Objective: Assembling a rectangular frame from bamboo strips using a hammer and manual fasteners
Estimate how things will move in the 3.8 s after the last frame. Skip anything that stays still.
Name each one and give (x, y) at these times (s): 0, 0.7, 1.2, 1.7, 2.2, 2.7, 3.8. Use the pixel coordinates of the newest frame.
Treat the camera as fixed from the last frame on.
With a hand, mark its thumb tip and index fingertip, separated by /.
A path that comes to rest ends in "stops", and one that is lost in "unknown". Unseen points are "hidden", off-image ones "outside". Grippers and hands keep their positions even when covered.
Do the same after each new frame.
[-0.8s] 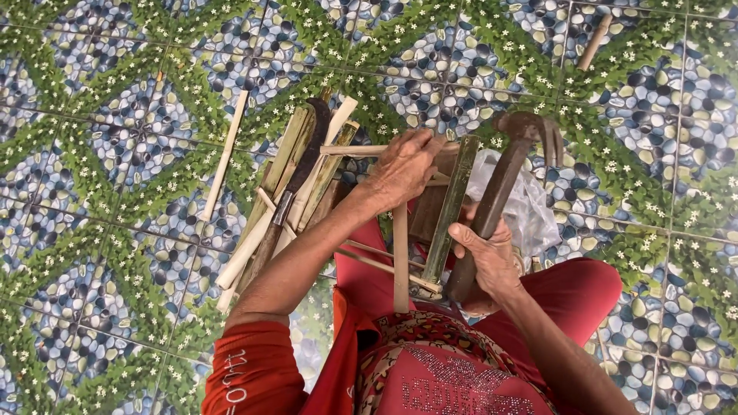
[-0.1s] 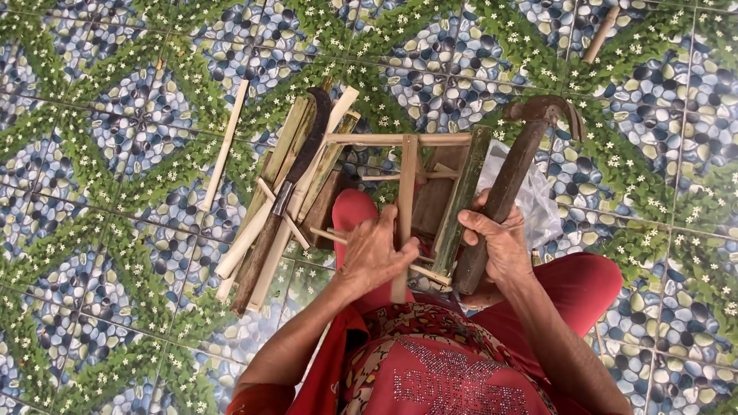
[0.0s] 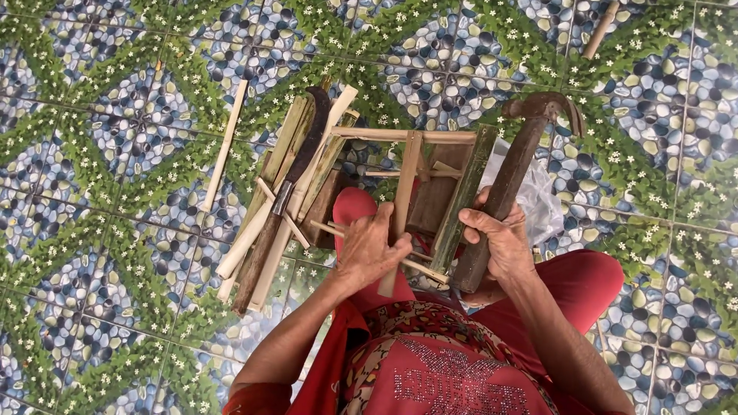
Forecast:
claw hammer: (509, 179) (570, 223) (523, 269) (516, 251) stops
bamboo frame: (411, 202) (408, 204) (406, 205) (408, 198) (412, 173) (460, 176) (499, 165)
left hand: (408, 242)/(395, 221) (400, 232)/(397, 216) (396, 259)/(377, 248) (407, 252)/(381, 260) (407, 174)/(398, 188) (468, 106)/(467, 129) (461, 228)/(441, 207)
right hand: (460, 214)/(479, 201) (548, 255)/(562, 253) (523, 289)/(538, 270) (518, 269)/(533, 254) (514, 268)/(528, 245) (509, 189)/(522, 176) (562, 183)/(554, 174)

